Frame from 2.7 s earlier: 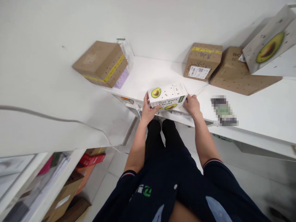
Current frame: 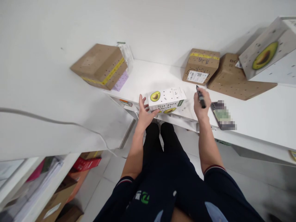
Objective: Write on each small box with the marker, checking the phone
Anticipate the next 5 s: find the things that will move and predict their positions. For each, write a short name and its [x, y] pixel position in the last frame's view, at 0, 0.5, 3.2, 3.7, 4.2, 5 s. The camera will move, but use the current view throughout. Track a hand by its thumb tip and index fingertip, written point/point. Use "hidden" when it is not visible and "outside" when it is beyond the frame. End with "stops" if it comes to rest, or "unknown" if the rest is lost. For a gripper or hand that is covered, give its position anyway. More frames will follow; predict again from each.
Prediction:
small white avocado box: [166, 100] [166, 101] hidden [166, 99] [150, 77] [133, 53]
black marker: [201, 97] [194, 103] stops
smartphone: [223, 115] [226, 116] [170, 112] [226, 108] [224, 112] [224, 112]
left hand: [159, 110]/[141, 95] [162, 110]/[151, 96] unknown
right hand: [196, 93]/[195, 87] [201, 105]/[204, 96] [183, 106]/[165, 109] [220, 113]/[229, 108] [206, 107]/[209, 104] [200, 109]/[198, 110]

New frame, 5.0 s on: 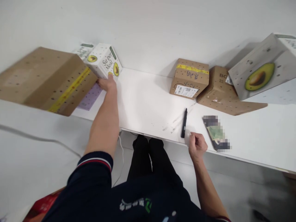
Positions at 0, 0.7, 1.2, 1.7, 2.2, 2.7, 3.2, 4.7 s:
small brown box with yellow tape: [190, 79] [190, 79] [157, 107] [153, 111] [152, 109] [153, 116] [153, 114] [158, 114]
left hand: [109, 73]/[105, 76] [176, 75]/[175, 73] [137, 120]/[138, 111] [152, 129]/[145, 114] [148, 135]/[127, 115] [136, 139]/[133, 120] [136, 139]/[132, 122] [159, 138]/[157, 126]
right hand: [193, 135]/[190, 134] [197, 92]/[205, 80] [178, 124]/[186, 108] [178, 132]/[182, 120] [166, 130]/[166, 121] [171, 135]/[172, 123] [165, 135]/[166, 130] [181, 131]/[182, 128]

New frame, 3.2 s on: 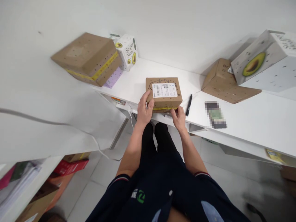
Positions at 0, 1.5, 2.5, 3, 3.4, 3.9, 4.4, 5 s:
black marker: [189, 105] [190, 104] [213, 98] [196, 81] [190, 80] [191, 81] [188, 81] [194, 80]
small brown box with yellow tape: [163, 94] [168, 91] stops
left hand: [153, 101]/[150, 91] [169, 103]/[168, 95] [166, 103]/[163, 95] [167, 104]/[167, 97] [172, 104]/[168, 95] stops
right hand: [172, 109]/[173, 107] [186, 106]/[186, 106] [208, 96]/[211, 93] [183, 77]/[183, 74] [177, 78]/[175, 79] [173, 81]/[174, 86] [171, 82]/[172, 86] [178, 79]/[176, 82]

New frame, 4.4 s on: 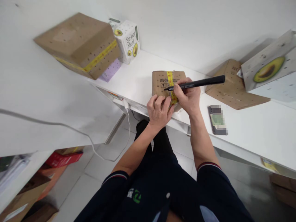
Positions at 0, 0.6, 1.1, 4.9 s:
black marker: [195, 84] [202, 83] [193, 99] hidden
smartphone: [217, 120] [217, 120] [217, 120] [200, 131]
right hand: [175, 84]/[175, 88] [184, 80]/[181, 83] [194, 96]/[192, 89] [209, 118]/[185, 107]

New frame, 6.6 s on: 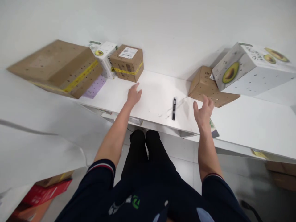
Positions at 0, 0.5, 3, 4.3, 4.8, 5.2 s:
large white avocado box: [252, 69] [252, 69] [143, 111] [145, 106] [144, 103] [146, 102]
left hand: [140, 91]/[139, 84] [145, 102]/[147, 100] [120, 115]/[116, 102] [126, 119]/[123, 108] [129, 117]/[122, 104] [130, 114]/[123, 103]

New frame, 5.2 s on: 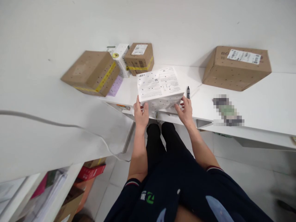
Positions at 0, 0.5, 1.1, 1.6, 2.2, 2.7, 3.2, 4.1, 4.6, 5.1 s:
black marker: [188, 94] [188, 94] [192, 95] [213, 94] [195, 65] [185, 74] [180, 76] [191, 73] [184, 97] [180, 104]
left hand: [147, 104]/[139, 95] [148, 106]/[142, 100] [153, 102]/[150, 96] [155, 103]/[151, 96] [162, 101]/[161, 94] stops
right hand: [176, 104]/[180, 94] [181, 104]/[183, 98] [192, 99]/[189, 95] [210, 93]/[213, 93] [182, 61]/[181, 69] [169, 78]/[172, 82] [167, 82]/[170, 87] [178, 71]/[175, 78] [187, 94]/[183, 88] [206, 101]/[214, 92]

